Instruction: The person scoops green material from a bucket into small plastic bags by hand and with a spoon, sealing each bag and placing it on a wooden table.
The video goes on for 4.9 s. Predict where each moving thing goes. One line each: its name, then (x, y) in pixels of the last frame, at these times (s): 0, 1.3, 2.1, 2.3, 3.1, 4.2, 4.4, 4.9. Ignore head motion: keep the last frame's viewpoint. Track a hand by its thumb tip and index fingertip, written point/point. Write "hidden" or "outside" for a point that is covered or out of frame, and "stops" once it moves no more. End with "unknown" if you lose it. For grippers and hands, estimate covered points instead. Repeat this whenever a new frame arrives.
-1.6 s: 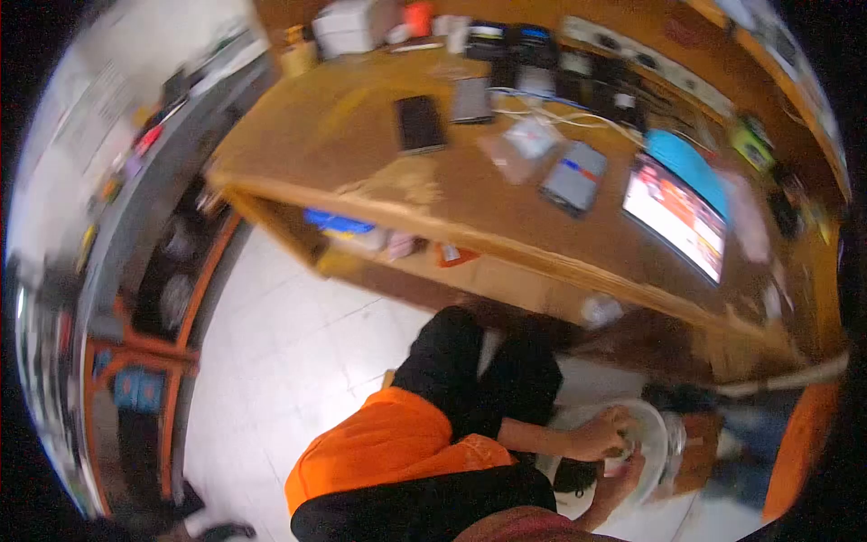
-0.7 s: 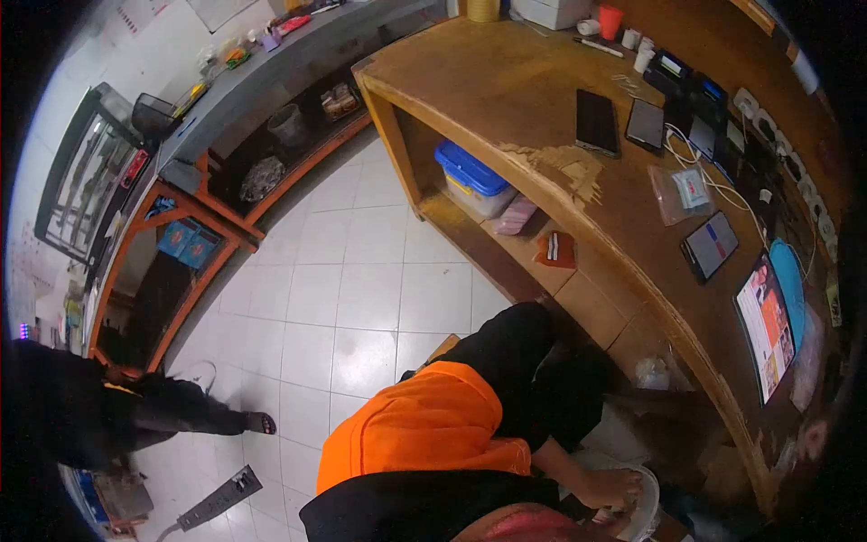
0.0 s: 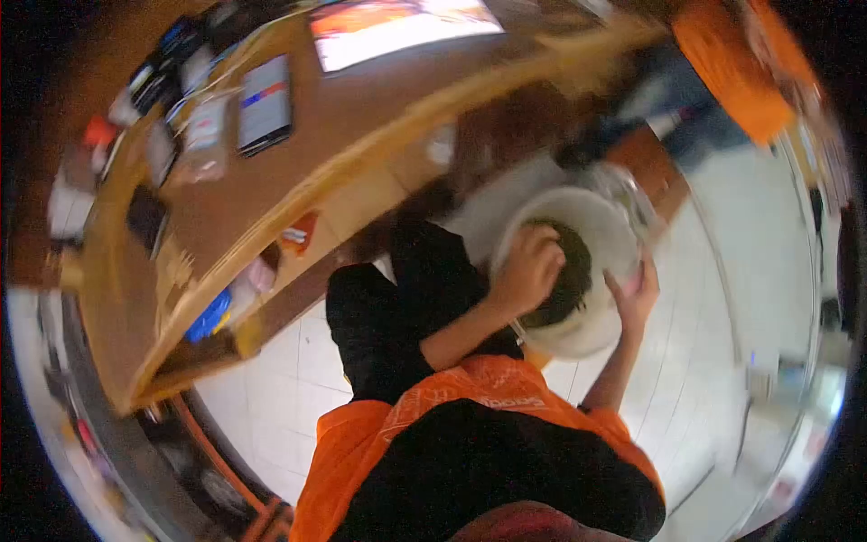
black long-handled spoon: hidden (557, 283) (576, 245) (574, 238) (561, 286) hidden hidden hidden
small clear plastic bag: (626, 275) (636, 272) (629, 272) (628, 273) (601, 250) (577, 253) stops
bunch of empty pinkish plastic bags: (633, 286) (639, 285) (633, 283) (632, 283) (611, 268) (610, 273) (610, 274) (596, 275)
left hand: (558, 260)/(557, 253) (545, 289)/(545, 285) (577, 256)/(564, 253) (579, 252)/(565, 253) (584, 276)/(586, 272) (562, 237)/(547, 214) (564, 236)/(543, 211) (573, 255)/(559, 224)
right hand: (611, 272)/(641, 243) (614, 274)/(642, 251) (609, 275)/(633, 249) (607, 273)/(633, 247) (583, 268)/(604, 242) (594, 253)/(590, 253) (594, 252)/(592, 250) (584, 256)/(585, 256)

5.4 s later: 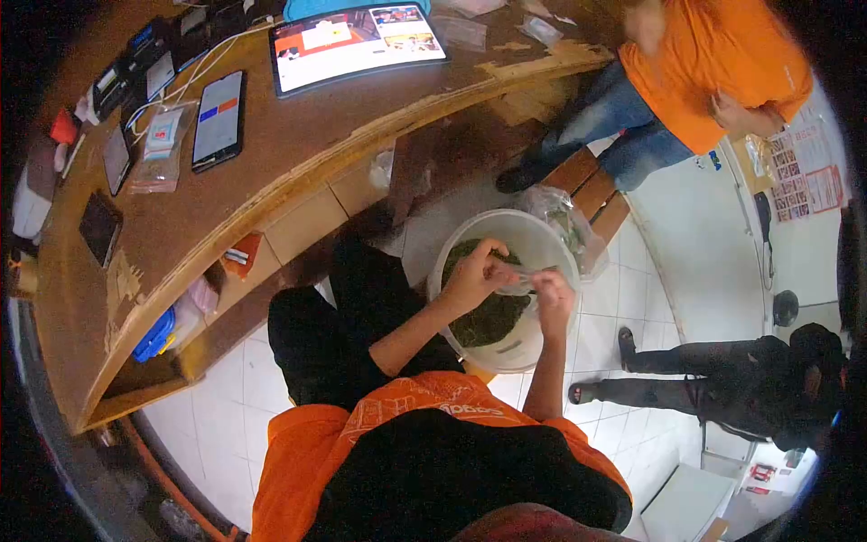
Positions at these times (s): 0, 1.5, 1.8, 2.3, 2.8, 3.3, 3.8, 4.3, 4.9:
small clear plastic bag: hidden (514, 271) (506, 266) (503, 268) (502, 269) (510, 277) (505, 283) (501, 289) (529, 280)
bunch of empty pinkish plastic bags: (554, 294) (544, 288) (519, 287) (508, 288) (512, 291) (518, 288) (521, 289) (507, 299) (534, 296)
left hand: (513, 279)/(502, 256) (501, 264)/(496, 247) (502, 270)/(490, 255) (503, 273)/(501, 267) (504, 281)/(493, 273) (511, 275)/(503, 265) (501, 275)/(506, 260) (493, 293)/(509, 280) (501, 277)/(503, 268)
right hand: (538, 277)/(538, 278) (528, 268)/(523, 266) (505, 270)/(513, 266) (495, 281)/(503, 258) (504, 284)/(506, 267) (514, 279)/(521, 273) (510, 282)/(521, 277) (497, 308)/(509, 264) (519, 302)/(542, 267)

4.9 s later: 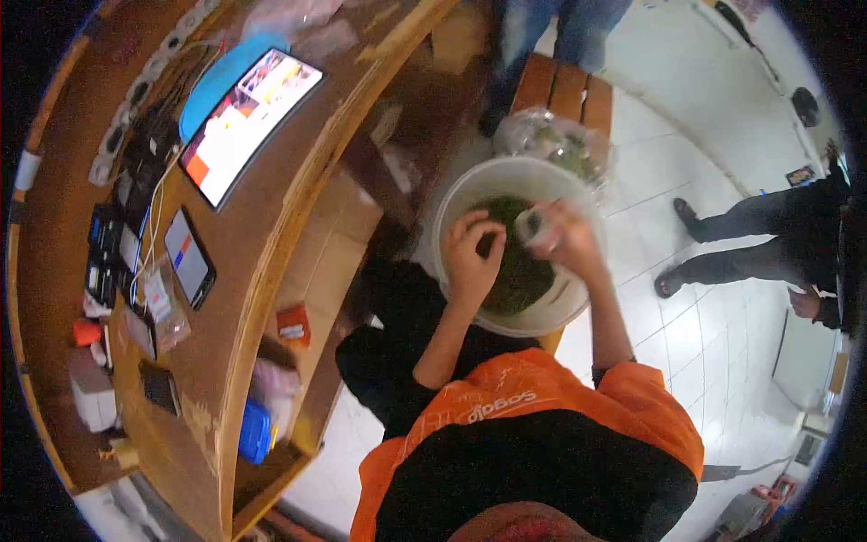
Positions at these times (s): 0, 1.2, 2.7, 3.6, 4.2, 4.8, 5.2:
black long-handled spoon: hidden (520, 252) (503, 224) (455, 212) hidden hidden hidden
small clear plastic bag: (531, 225) (601, 197) (599, 207) (536, 237) (541, 216) (518, 236) (514, 235)
bunch of empty pinkish plastic bags: (545, 238) (611, 215) (607, 216) (554, 239) (559, 221) (547, 235) (549, 230)
left hand: (500, 239)/(497, 230) (521, 262)/(515, 259) (510, 218)/(500, 226) (449, 209)/(452, 211) (476, 226)/(444, 208) (493, 231)/(484, 219) (490, 231)/(479, 220)
right hand: (535, 252)/(536, 206) (583, 203)/(603, 178) (579, 203)/(596, 179) (529, 253)/(528, 219) (527, 229)/(540, 196) (522, 235)/(529, 228) (527, 230)/(527, 222)

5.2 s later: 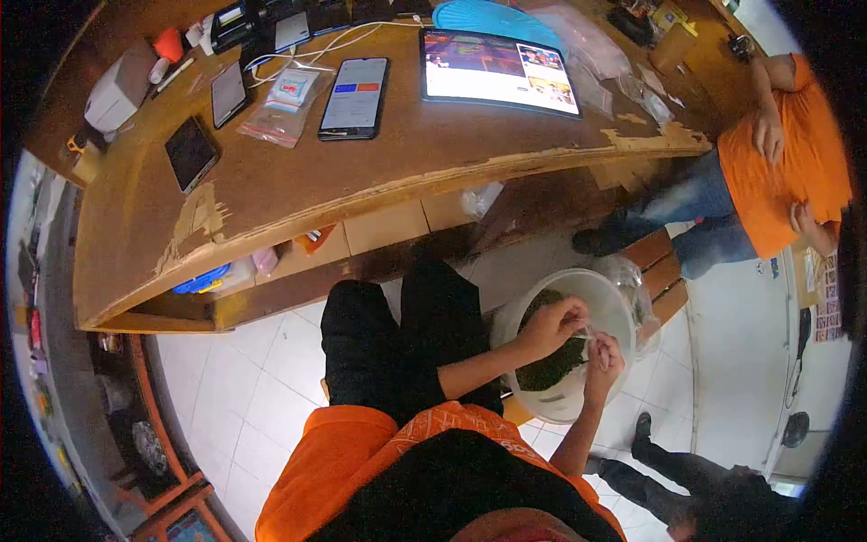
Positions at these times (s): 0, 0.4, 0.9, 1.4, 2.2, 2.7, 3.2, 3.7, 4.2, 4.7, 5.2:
small clear plastic bag: (587, 339) (589, 343) (585, 345) (627, 360) hidden hidden hidden hidden hidden hidden hidden
small clear plastic bag: hidden hidden hidden hidden (574, 344) (568, 345) (586, 326) (586, 319) (569, 330) (594, 332) (584, 342)
bunch of empty pinkish plastic bags: (604, 355) (611, 360) (599, 359) (639, 369) (579, 353) (585, 353) (590, 353) (579, 348) (568, 356) (599, 355) (586, 359)
left hand: (582, 323)/(583, 309) (579, 324)/(577, 309) (581, 338)/(580, 315) (586, 332)/(586, 304) (577, 339)/(591, 329) (580, 321)/(584, 319) (579, 332)/(576, 313) (582, 329)/(576, 324) (568, 346)/(556, 341) (577, 339)/(582, 334) (568, 348)/(581, 337)
right hand: (591, 343)/(596, 338) (603, 342)/(600, 344) (592, 341)/(590, 342) (633, 347)/(635, 345) (572, 342)/(572, 326) (529, 371)/(529, 363) (588, 336)/(591, 329) (576, 337)/(586, 322) (567, 350)/(571, 343) (593, 347)/(602, 344) (579, 356)/(599, 327)

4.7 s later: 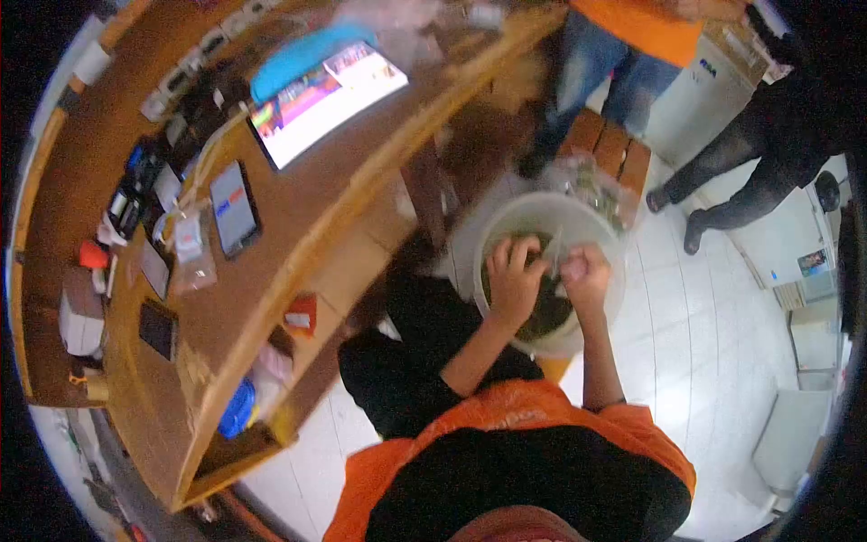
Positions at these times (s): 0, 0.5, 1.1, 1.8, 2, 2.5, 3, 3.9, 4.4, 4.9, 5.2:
black long-handled spoon: hidden hidden (569, 271) (539, 296) (544, 281) (541, 253) (500, 205) hidden hidden hidden hidden
small clear plastic bag: (554, 252) (552, 266) (620, 250) (625, 250) (621, 249) (610, 251) (574, 262) (570, 249) (554, 249) (551, 256) (540, 260)
bunch of empty pinkish plastic bags: (574, 268) (563, 280) (631, 263) (636, 260) (632, 257) (621, 259) (587, 265) (585, 251) (584, 256) (583, 258) (568, 264)
left hand: (541, 269)/(543, 262) (543, 281)/(546, 264) (558, 270)/(555, 264) (526, 309)/(526, 303) (543, 297)/(534, 286) (544, 266)/(533, 264) (502, 199)/(500, 204) (539, 238)/(525, 215) (534, 246)/(526, 229) (537, 250)/(509, 231) (540, 254)/(513, 230)
right hand: (565, 265)/(571, 257) (557, 282)/(554, 245) (603, 263)/(626, 224) (625, 259)/(626, 222) (619, 257)/(623, 220) (595, 265)/(609, 227) (562, 281)/(571, 240) (552, 257)/(582, 222) (567, 243)/(567, 236) (563, 247)/(564, 244) (551, 254)/(551, 250)

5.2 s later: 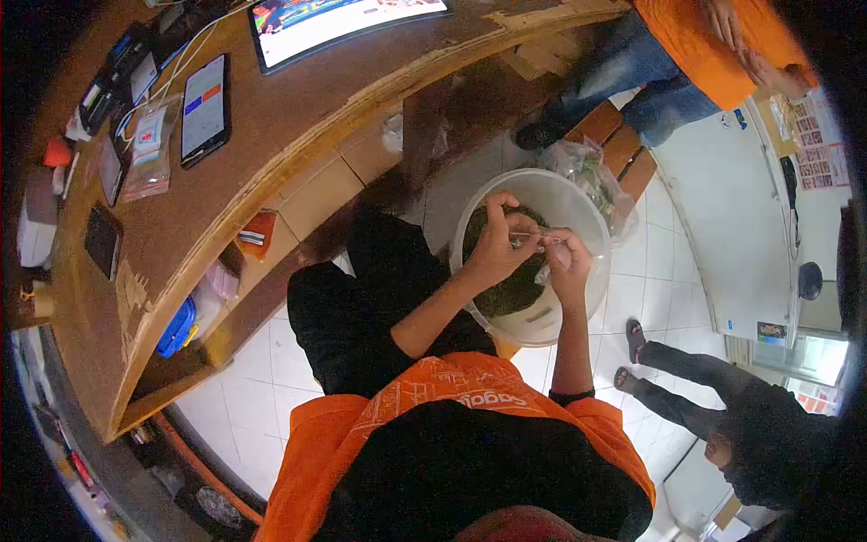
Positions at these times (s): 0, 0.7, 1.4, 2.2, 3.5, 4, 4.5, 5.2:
small clear plastic bag: (534, 243) (553, 215) (638, 184) hidden hidden hidden hidden hidden
small clear plastic bag: hidden hidden hidden (535, 253) (531, 233) (535, 247) (535, 236) (618, 251)
bunch of empty pinkish plastic bags: (561, 256) (572, 253) (561, 256) (548, 259) (539, 253) (548, 263) (544, 265) (618, 270)
left hand: (536, 237)/(516, 203) (536, 236)/(528, 212) (535, 239)/(537, 224) (535, 246)/(542, 229) (527, 234)/(522, 235) (534, 260)/(524, 255) (528, 244)/(533, 210) (537, 256)/(544, 245)
right hand: (546, 240)/(547, 235) (551, 239)/(554, 231) (643, 197)/(640, 196) (525, 246)/(515, 234) (528, 245)/(529, 223) (539, 259)/(542, 248) (527, 263)/(540, 239) (603, 253)/(632, 239)

